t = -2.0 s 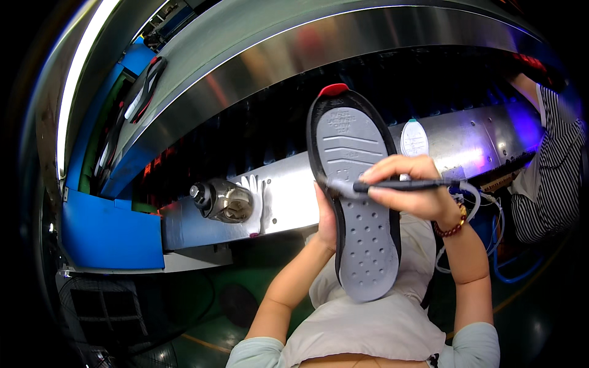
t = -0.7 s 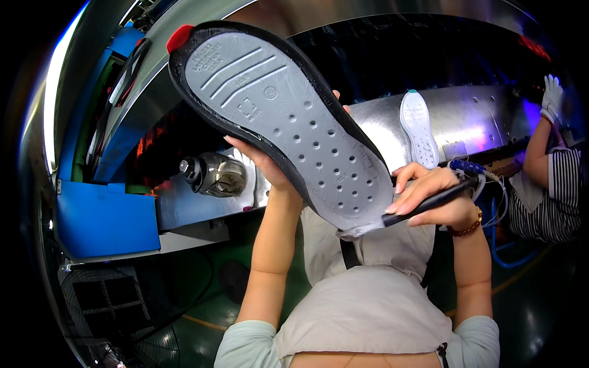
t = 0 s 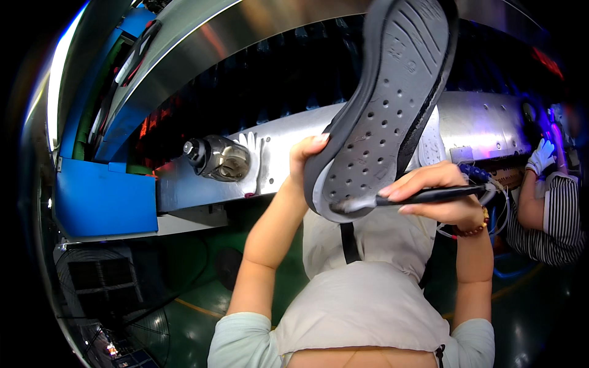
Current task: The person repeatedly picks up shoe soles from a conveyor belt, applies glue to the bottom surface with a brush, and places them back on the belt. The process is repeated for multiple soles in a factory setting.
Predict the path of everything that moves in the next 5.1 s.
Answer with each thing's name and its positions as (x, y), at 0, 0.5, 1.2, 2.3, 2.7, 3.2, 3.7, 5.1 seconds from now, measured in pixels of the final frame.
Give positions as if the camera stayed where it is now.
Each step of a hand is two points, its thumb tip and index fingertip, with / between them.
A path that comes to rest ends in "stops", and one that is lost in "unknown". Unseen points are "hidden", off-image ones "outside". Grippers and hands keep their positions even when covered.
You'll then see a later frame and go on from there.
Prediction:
gray and black shoe sole with red tip: (387, 106) (390, 177) (376, 182) (386, 156) (367, 135) (171, 18) stops
black-handled glue brush with hose: (410, 197) (440, 211) (452, 188) (434, 153) (441, 178) (464, 151) (466, 157) (461, 138)
left hand: (315, 141)/(353, 134) (366, 152)/(374, 171) (325, 171)/(338, 176) (317, 161)/(349, 160) (317, 151)/(341, 150) (184, 20)/outside outside (230, 40)/(239, 25)
right hand: (406, 218)/(401, 205) (428, 227)/(417, 220) (443, 211)/(438, 202) (435, 159)/(428, 147) (451, 179)/(444, 167) (473, 156)/(468, 143) (469, 160)/(468, 150) (458, 138)/(455, 126)

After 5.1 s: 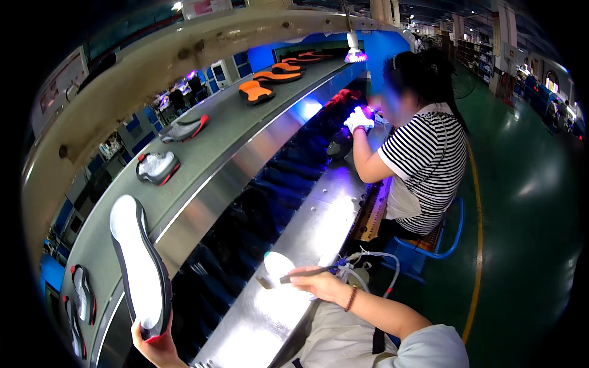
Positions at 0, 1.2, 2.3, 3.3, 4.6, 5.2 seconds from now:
gray and black shoe sole with red tip: (141, 267) (260, 339) (263, 343) (222, 345) (204, 287) (196, 294)
black-handled glue brush with hose: (296, 276) (280, 307) (262, 324) (276, 332) (285, 324) (276, 332)
left hand: (133, 326)/(130, 313) (214, 346)/(220, 325) (215, 349)/(230, 321) (184, 366)/(190, 321) (219, 363)/(232, 326) (211, 359)/(213, 328)
right hand: (294, 280)/(287, 274) (277, 316)/(269, 312) (262, 335)/(254, 331) (284, 348)/(271, 346) (285, 323)/(277, 317) (274, 339)/(264, 333)

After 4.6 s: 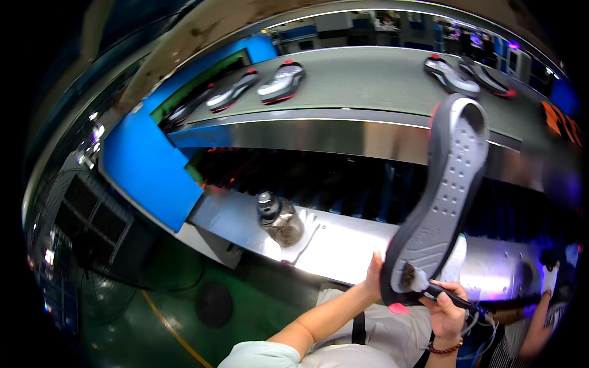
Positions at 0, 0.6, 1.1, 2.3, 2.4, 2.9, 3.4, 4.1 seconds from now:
gray and black shoe sole with red tip: (440, 202) (424, 197) (420, 209) (437, 223) (439, 228) (433, 288) (424, 286) (407, 267)
black-handled glue brush with hose: (437, 293) (431, 290) (415, 302) (429, 298) (436, 306) (440, 316) (460, 301) (451, 270)
left hand: (359, 249)/(412, 246) (367, 242)/(399, 229) (364, 237)/(397, 226) (377, 233)/(408, 228) (381, 231)/(411, 230) (403, 266)/(411, 278) (381, 266)/(396, 275) (381, 235)/(420, 244)
right hand: (441, 293)/(441, 282) (424, 291)/(424, 279) (412, 307)/(416, 295) (429, 306)/(426, 296) (437, 309)/(435, 299) (429, 327)/(424, 319) (448, 315)/(444, 307) (444, 270)/(444, 261)

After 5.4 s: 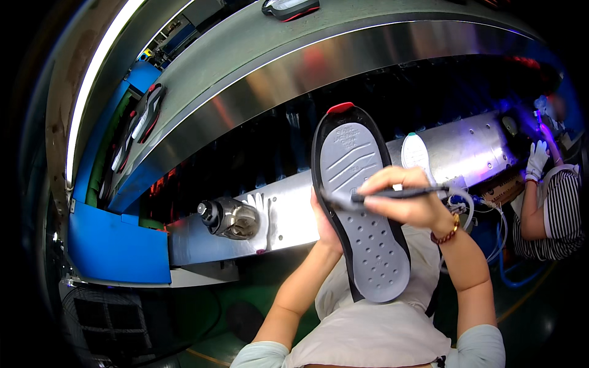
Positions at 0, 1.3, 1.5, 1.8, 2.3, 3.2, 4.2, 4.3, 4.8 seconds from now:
gray and black shoe sole with red tip: (361, 202) (306, 177) (304, 171) (304, 165) (350, 162) (376, 231) (359, 228) (359, 224) (354, 218)
black-handled glue brush with hose: (387, 194) (410, 251) (408, 226) (411, 226) (404, 263) (422, 247) (440, 232) (430, 216) (432, 219)
left hand: (305, 189)/(347, 170) (246, 184)/(287, 134) (244, 182)/(285, 130) (238, 174)/(277, 129) (298, 208)/(337, 184) (370, 216)/(375, 227) (306, 230)/(322, 228) (304, 232)/(321, 229) (309, 229)/(325, 226)
right hand: (373, 207)/(368, 196) (403, 263)/(398, 254) (405, 243)/(399, 229) (414, 241)/(410, 228) (399, 272)/(389, 263) (417, 259)/(408, 258) (432, 242)/(424, 237) (428, 230)/(422, 223) (425, 230)/(415, 219)

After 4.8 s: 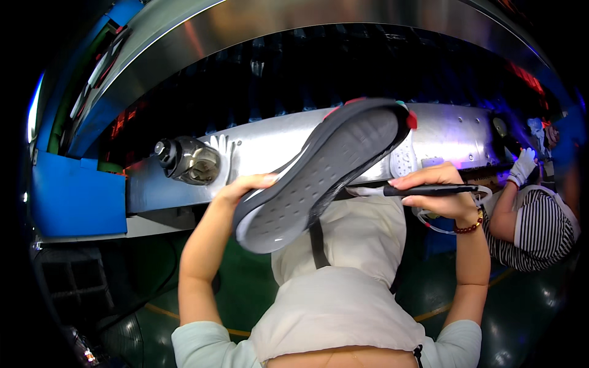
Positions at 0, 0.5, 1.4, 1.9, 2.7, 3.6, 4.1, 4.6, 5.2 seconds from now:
gray and black shoe sole with red tip: (324, 173) (340, 164) (333, 146) (327, 151) (327, 155) (287, 103) (135, 33) stops
black-handled glue brush with hose: (414, 190) (412, 134) (377, 176) (364, 201) (374, 156) (452, 145) (442, 152) (434, 151) (439, 152)
left hand: (271, 178)/(289, 178) (303, 161)/(326, 162) (302, 145)/(331, 143) (299, 149)/(324, 147) (300, 151)/(329, 151) (203, 146)/(237, 122) (165, 6)/outside outside outside
right hand: (404, 201)/(396, 186) (401, 135)/(403, 123) (389, 171)/(377, 167) (360, 199)/(358, 188) (372, 155)/(366, 151) (467, 157)/(460, 148) (457, 160)/(449, 153) (449, 155)/(443, 149) (455, 158)/(446, 150)

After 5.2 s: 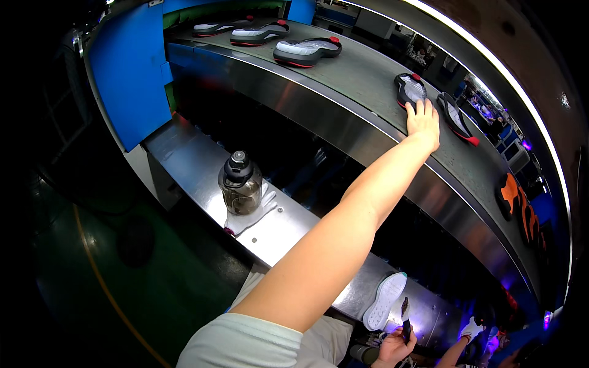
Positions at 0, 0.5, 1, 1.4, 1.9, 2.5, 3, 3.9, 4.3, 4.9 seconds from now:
gray and black shoe sole with red tip: (306, 51) (306, 51) (316, 47) (326, 55) (339, 64) (358, 66) (358, 66) (346, 86) (246, 47) (196, 25)
black-handled glue brush with hose: (406, 322) (399, 326) (397, 328) (393, 340) (392, 338) (410, 319) (407, 317) (411, 308) (408, 309) (403, 305)
left hand: (432, 136)/(430, 111) (380, 75)/(364, 41) (320, 62)/(278, 34) (319, 62)/(287, 34) (336, 72)/(302, 35) (379, 89)/(338, 54) (375, 93)/(338, 50) (345, 112)/(299, 82) (232, 91)/(191, 72) (204, 44)/(178, 21)
right hand: (414, 332)/(411, 324) (407, 337)/(403, 326) (406, 336)/(403, 329) (401, 349)/(398, 343) (400, 349)/(397, 341) (419, 329)/(409, 316) (417, 326)/(410, 313) (419, 316)/(409, 303) (416, 318)/(407, 306) (416, 311)/(411, 305)

